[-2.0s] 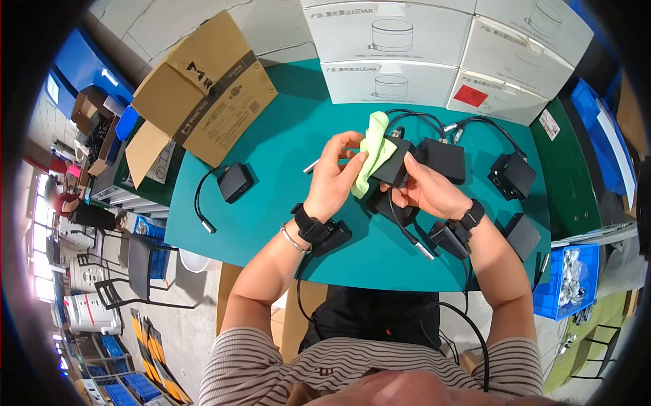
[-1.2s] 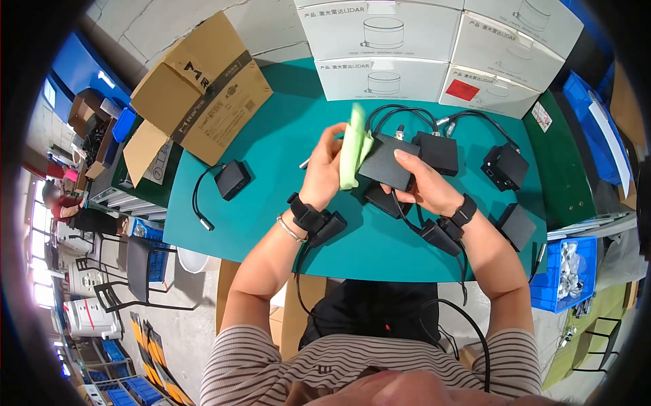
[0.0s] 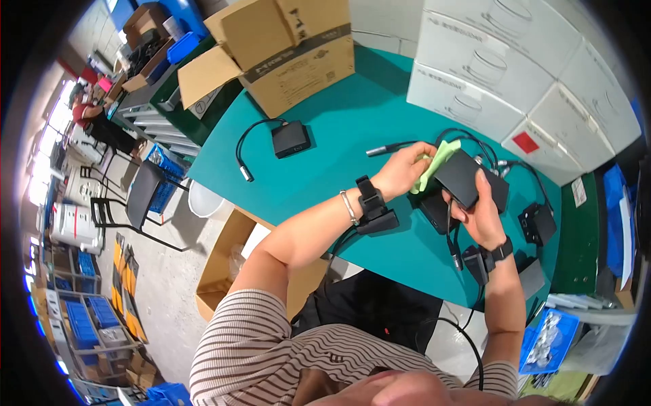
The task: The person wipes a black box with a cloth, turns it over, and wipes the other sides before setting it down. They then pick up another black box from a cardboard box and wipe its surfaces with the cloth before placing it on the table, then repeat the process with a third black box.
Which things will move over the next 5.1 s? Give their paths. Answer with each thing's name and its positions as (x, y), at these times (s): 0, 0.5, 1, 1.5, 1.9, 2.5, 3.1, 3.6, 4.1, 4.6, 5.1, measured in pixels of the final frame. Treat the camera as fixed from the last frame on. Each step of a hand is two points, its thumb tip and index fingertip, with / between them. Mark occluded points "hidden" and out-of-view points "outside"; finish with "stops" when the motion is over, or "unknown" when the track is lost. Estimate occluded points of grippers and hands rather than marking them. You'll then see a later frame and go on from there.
light green cloth: (435, 164) (438, 179) (439, 179) (434, 181) (439, 186) (436, 187) (439, 181) (437, 181) (439, 180) (439, 179) (437, 185)
black box with cable: (462, 179) (373, 102) (332, 129) (331, 125) (329, 133) (321, 141) (334, 138) (341, 144) (348, 129) (350, 131) (333, 142)
left hand: (429, 161)/(437, 159) (435, 169)/(439, 169) (437, 168)/(440, 166) (433, 168)/(439, 162) (437, 178)/(444, 167) (437, 176)/(441, 163) (433, 174)/(436, 161) (434, 170)/(443, 166) (433, 171)/(437, 169) stops
right hand: (482, 169)/(451, 176) (377, 92)/(383, 112) (319, 126)/(349, 131) (321, 133)/(342, 113) (320, 130)/(332, 128) (319, 153)/(327, 137) (338, 148)/(339, 139) (336, 143)/(344, 139) (337, 127)/(354, 113) (343, 125)/(365, 125) (330, 130)/(343, 145)

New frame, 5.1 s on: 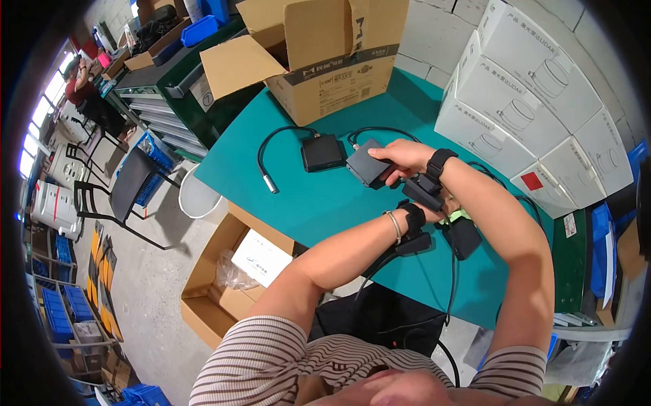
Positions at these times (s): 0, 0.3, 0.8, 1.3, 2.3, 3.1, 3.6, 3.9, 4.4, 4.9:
light green cloth: (458, 215) (458, 215) (453, 216) (449, 215) (459, 201) (465, 188) (481, 202) (495, 227) (493, 223) (478, 210)
black box with cable and green sticker: hidden hidden hidden hidden (503, 216) (473, 206) (480, 226) stops
left hand: (460, 206)/(462, 193) (457, 206)/(462, 193) (452, 203)/(459, 190) (461, 198)/(464, 192) (459, 190)/(463, 192) (464, 174)/(468, 178) (482, 197)/(483, 178) (487, 217)/(508, 220) (478, 227)/(497, 235) (472, 204)/(485, 201)
right hand: (369, 151)/(376, 167) (369, 151)/(378, 170) (364, 158)/(397, 186) (426, 121)/(434, 151) (495, 234)/(516, 207) (490, 209)/(488, 184) (505, 207)/(480, 193) (502, 208)/(478, 194) (509, 208)/(482, 196) (503, 206)/(478, 197)

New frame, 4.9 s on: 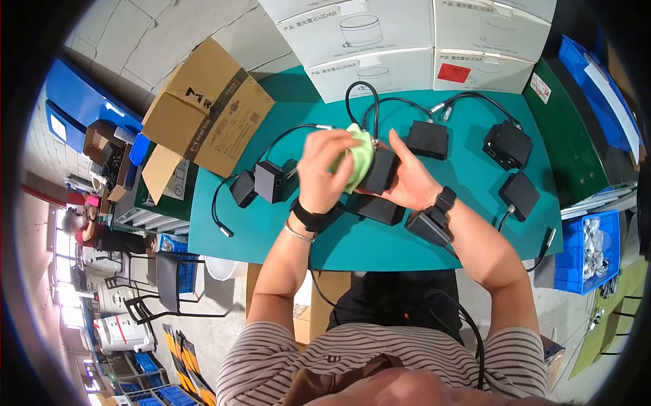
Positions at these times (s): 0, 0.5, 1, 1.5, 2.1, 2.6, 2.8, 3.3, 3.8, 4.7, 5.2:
light green cloth: (356, 157) (358, 169) (322, 151) (348, 164) (341, 160) (342, 154) (359, 157) (351, 157) (323, 146) (364, 155) (364, 160)
black box with cable and green sticker: (378, 170) (378, 175) (375, 168) (376, 173) (376, 172) (372, 170) (376, 174) (368, 184) (364, 179) (367, 188) (369, 193)
left hand: (347, 155)/(355, 143) (349, 159)/(356, 148) (307, 137)/(316, 127) (341, 151)/(354, 140) (332, 143)/(341, 136) (336, 147)/(343, 137) (352, 162)/(360, 147) (348, 159)/(350, 148) (308, 141)/(314, 130) (358, 168)/(362, 155) (351, 165)/(367, 160)
right hand: (394, 130)/(359, 141) (390, 133)/(355, 149) (401, 124)/(351, 146) (396, 129)/(356, 150) (403, 125)/(354, 150) (400, 126)/(354, 145) (399, 129)/(352, 145) (386, 148)/(350, 152) (389, 143)/(348, 152) (388, 148)/(352, 157) (399, 137)/(344, 165)

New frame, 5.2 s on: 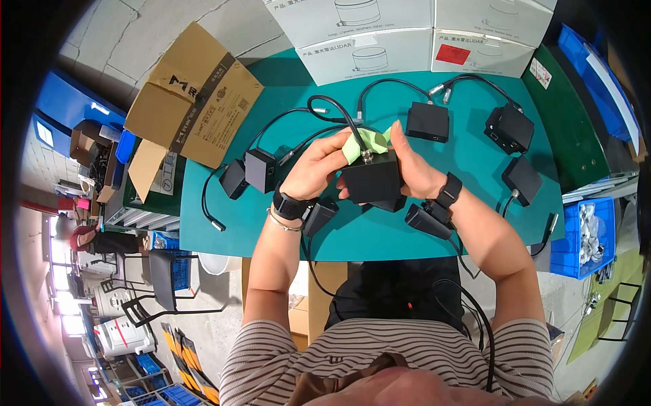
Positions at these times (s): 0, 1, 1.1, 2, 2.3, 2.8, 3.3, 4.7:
light green cloth: (364, 143) (377, 153) (383, 166) (364, 148) (368, 146) (361, 140) (355, 133) (340, 132)
black box with cable and green sticker: (371, 179) (388, 154) (389, 152) (387, 152) (390, 145) (388, 142) (386, 141) (384, 139)
left hand: (350, 148)/(367, 143) (374, 175)/(382, 164) (374, 187)/(387, 176) (356, 159)/(364, 143) (359, 162)/(370, 149) (355, 155)/(360, 138) (347, 148)/(351, 133) (332, 130)/(331, 121)
right hand: (404, 117)/(343, 149) (408, 106)/(352, 129) (406, 108)/(354, 135) (414, 102)/(356, 125) (421, 100)/(362, 121) (413, 105)/(359, 123) stops

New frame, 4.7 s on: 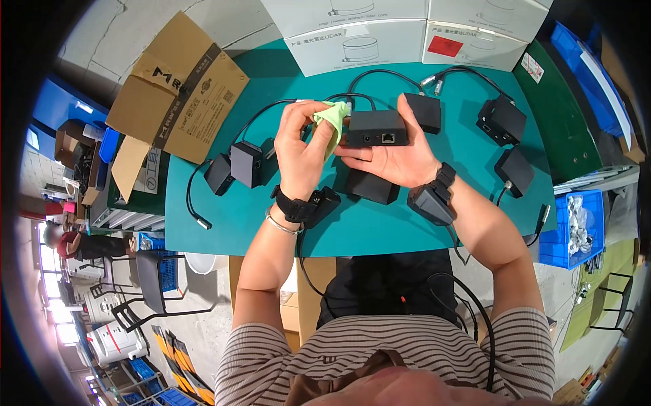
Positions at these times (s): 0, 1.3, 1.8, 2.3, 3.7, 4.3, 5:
light green cloth: (332, 122) (339, 124) (348, 137) (376, 154) (340, 126) (328, 133) (320, 110)
black box with cable and green sticker: (377, 129) (378, 142) (384, 140) (385, 129) (359, 166) (355, 180) (372, 135)
left hand: (323, 120)/(323, 111) (336, 132)/(337, 117) (345, 142)/(343, 124) (366, 165)/(377, 140) (336, 123)/(336, 117) (325, 117)/(346, 117) (317, 114)/(314, 95)
right hand: (405, 95)/(348, 114) (397, 113)/(349, 119) (388, 104)/(346, 117) (393, 104)/(353, 127) (379, 124)/(339, 145) (366, 144)/(337, 153) (398, 97)/(338, 122)

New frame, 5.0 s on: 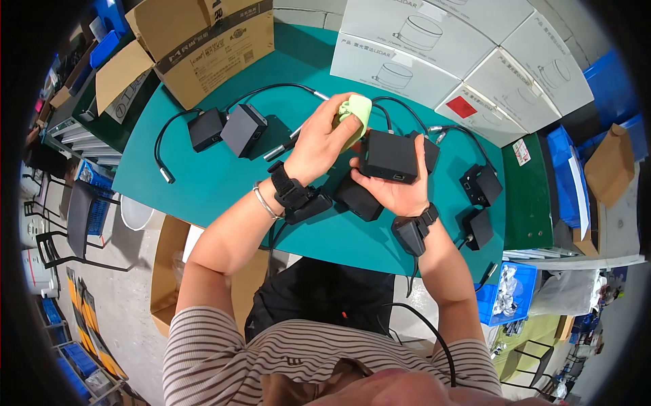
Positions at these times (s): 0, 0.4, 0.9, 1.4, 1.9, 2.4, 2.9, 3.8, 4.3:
light green cloth: (355, 114) (352, 116) (361, 128) (375, 141) (372, 139) (379, 149) (372, 139) (365, 127) (366, 129)
black box with cable and green sticker: (390, 156) (387, 159) (393, 161) (402, 161) (400, 160) (404, 159) (399, 150) (394, 142) (394, 145)
left hand: (354, 116)/(354, 97) (357, 121)/(350, 103) (369, 136)/(358, 116) (376, 148)/(371, 133) (372, 145)/(367, 131) (379, 155)/(377, 140) (376, 146)/(370, 130) (368, 130)/(361, 118) (370, 135)/(362, 120)
right hand: (424, 135)/(366, 132) (419, 136)/(370, 134) (414, 141)/(387, 134) (420, 138)/(384, 131) (418, 136)/(383, 130) (422, 135)/(382, 130) (424, 133)/(381, 127) (427, 134)/(373, 127) unknown

